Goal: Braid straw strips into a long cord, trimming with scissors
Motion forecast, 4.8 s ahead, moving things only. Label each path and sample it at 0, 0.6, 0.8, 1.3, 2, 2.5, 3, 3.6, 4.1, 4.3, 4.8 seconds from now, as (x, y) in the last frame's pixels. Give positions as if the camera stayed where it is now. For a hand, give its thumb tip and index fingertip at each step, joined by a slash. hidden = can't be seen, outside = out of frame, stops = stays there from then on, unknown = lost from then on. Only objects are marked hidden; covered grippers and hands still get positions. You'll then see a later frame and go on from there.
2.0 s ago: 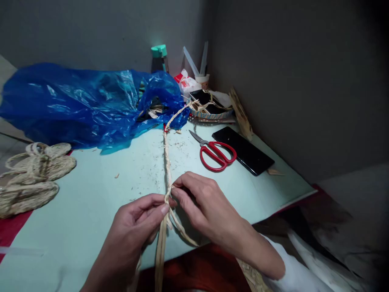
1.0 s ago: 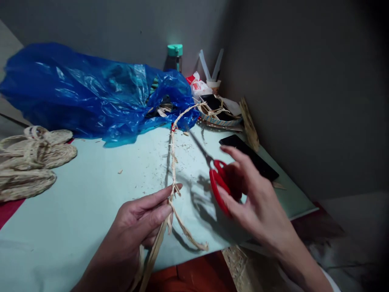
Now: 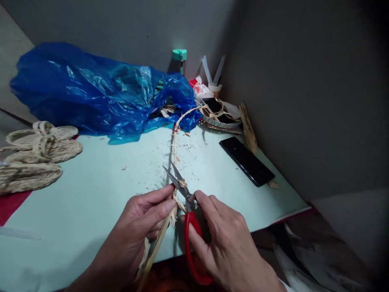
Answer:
red-handled scissors: (191, 213) (217, 168) (221, 170) stops
braided straw cord: (175, 152) (177, 160) (176, 159) (178, 164) (187, 167) (185, 169) (185, 172) (182, 172) (183, 173) (187, 173) (189, 169)
left hand: (178, 201)/(177, 186) (179, 204)/(180, 187) (180, 208)/(180, 185) (190, 217)/(183, 192) (191, 215)/(195, 196) (195, 209)/(190, 200) (194, 219)/(188, 203) (191, 220)/(179, 200) (193, 253)/(198, 250) (200, 255)/(200, 261) (200, 216)/(193, 222)
right hand: (191, 222)/(191, 196) (226, 177)/(225, 167) (207, 190)/(200, 184) (184, 208)/(181, 217) (190, 212)/(189, 216) (202, 218)/(197, 221) (193, 256)/(190, 246) (187, 213)/(184, 219) (188, 216)/(186, 223) (195, 217)/(194, 219) (200, 222)/(196, 224)

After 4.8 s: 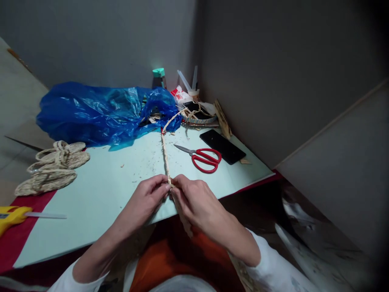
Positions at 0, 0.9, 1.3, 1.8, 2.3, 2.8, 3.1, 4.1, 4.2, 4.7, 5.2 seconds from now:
red-handled scissors: (201, 157) (201, 157) (201, 157) (201, 157) (194, 156) (180, 207) (174, 203) (195, 148) (195, 148) (201, 152) (201, 152)
braided straw cord: (165, 154) (161, 157) (161, 156) (160, 153) (157, 154) (151, 155) (150, 155) (152, 156) (153, 157) (153, 156) (156, 157)
left hand: (175, 185)/(173, 191) (169, 185)/(173, 184) (169, 187)/(172, 185) (169, 185)/(166, 199) (163, 183)/(165, 192) (155, 185)/(157, 186) (156, 186)/(159, 187) (157, 186)/(166, 180) (157, 187)/(166, 181) (160, 188)/(162, 176) (151, 197)/(153, 205)
right hand: (176, 190)/(175, 193) (171, 221)/(160, 204) (172, 196)/(168, 195) (175, 173)/(174, 178) (194, 163)/(195, 151) (169, 225)/(175, 195) (169, 207)/(169, 193) (195, 155)/(196, 153) (196, 154)/(197, 151) (163, 180)/(161, 188) (160, 184)/(166, 201)

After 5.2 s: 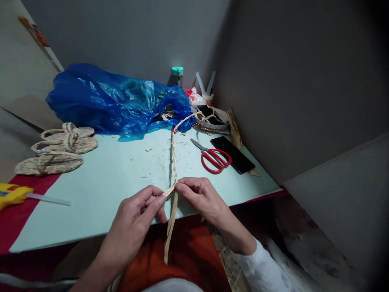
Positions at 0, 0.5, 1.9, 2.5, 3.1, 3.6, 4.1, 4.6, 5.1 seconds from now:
bunch of dried straw husks: (234, 129) (234, 129) (234, 129) (233, 115) (194, 172) (182, 191) (193, 181) (236, 132) (236, 132)
single straw strip: hidden hidden hidden hidden hidden hidden hidden (221, 144) (181, 199)
left hand: (167, 196)/(166, 204) (184, 215)/(186, 221) unknown
right hand: (177, 184)/(179, 201) (178, 187)/(175, 197) (184, 195)/(184, 197) (237, 122)/(234, 121) (193, 161)/(192, 165) (188, 170)/(190, 175) (190, 155)/(198, 163) (221, 135)/(214, 143) (192, 213)/(186, 216)

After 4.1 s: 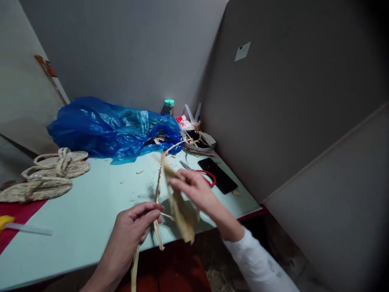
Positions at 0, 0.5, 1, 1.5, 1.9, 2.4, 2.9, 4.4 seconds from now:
bunch of dried straw husks: (180, 203) (220, 154) stops
single straw strip: hidden (203, 167) (166, 222) (165, 230) (166, 251) (174, 253) (183, 279) (165, 254)
left hand: (162, 208)/(162, 209) (161, 209)/(161, 208) (159, 210)/(161, 198) (159, 208)/(158, 192) (159, 209)/(156, 196) (161, 213)/(155, 210) stops
right hand: (175, 178)/(182, 185) (202, 160)/(198, 166) (176, 235)/(170, 239) (171, 248)/(165, 243) (167, 261)/(161, 265) (180, 260)/(172, 286) (187, 267)/outside (167, 221)/(161, 204)

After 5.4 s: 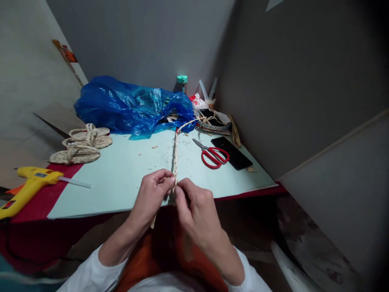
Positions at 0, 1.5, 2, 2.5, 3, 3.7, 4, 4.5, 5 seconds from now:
left hand: (179, 178)/(177, 183) (165, 189)/(165, 197) (169, 185)/(170, 186) (181, 182)/(182, 180) (179, 183)/(182, 186) (177, 187)/(177, 184) (168, 189)/(168, 191) (175, 210)/(178, 210) (185, 185)/(184, 192)
right hand: (180, 190)/(176, 199) (171, 181)/(169, 195) (179, 176)/(168, 181) (178, 188)/(173, 189) (185, 194)/(180, 193) (172, 181)/(169, 189) (171, 185)/(171, 194) (173, 187)/(170, 194) (177, 193)/(174, 195)

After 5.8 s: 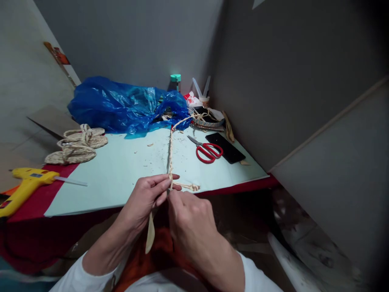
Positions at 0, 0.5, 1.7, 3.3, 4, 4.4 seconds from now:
braided straw cord: (171, 152) (166, 151) (171, 152) (171, 151) (170, 142) (171, 143)
bunch of dried straw husks: (229, 127) (229, 127) (229, 127) (220, 119) (178, 180) (183, 188)
left hand: (175, 180)/(179, 181) (170, 181)/(173, 173) (170, 180)/(172, 180) (178, 179)/(179, 179) (176, 185)/(175, 179) (178, 185)/(180, 188)
right hand: (177, 203)/(171, 203) (169, 181)/(167, 187) (173, 182)/(173, 198) (226, 129)/(224, 131) (183, 189)/(186, 189) (187, 189)/(192, 191)

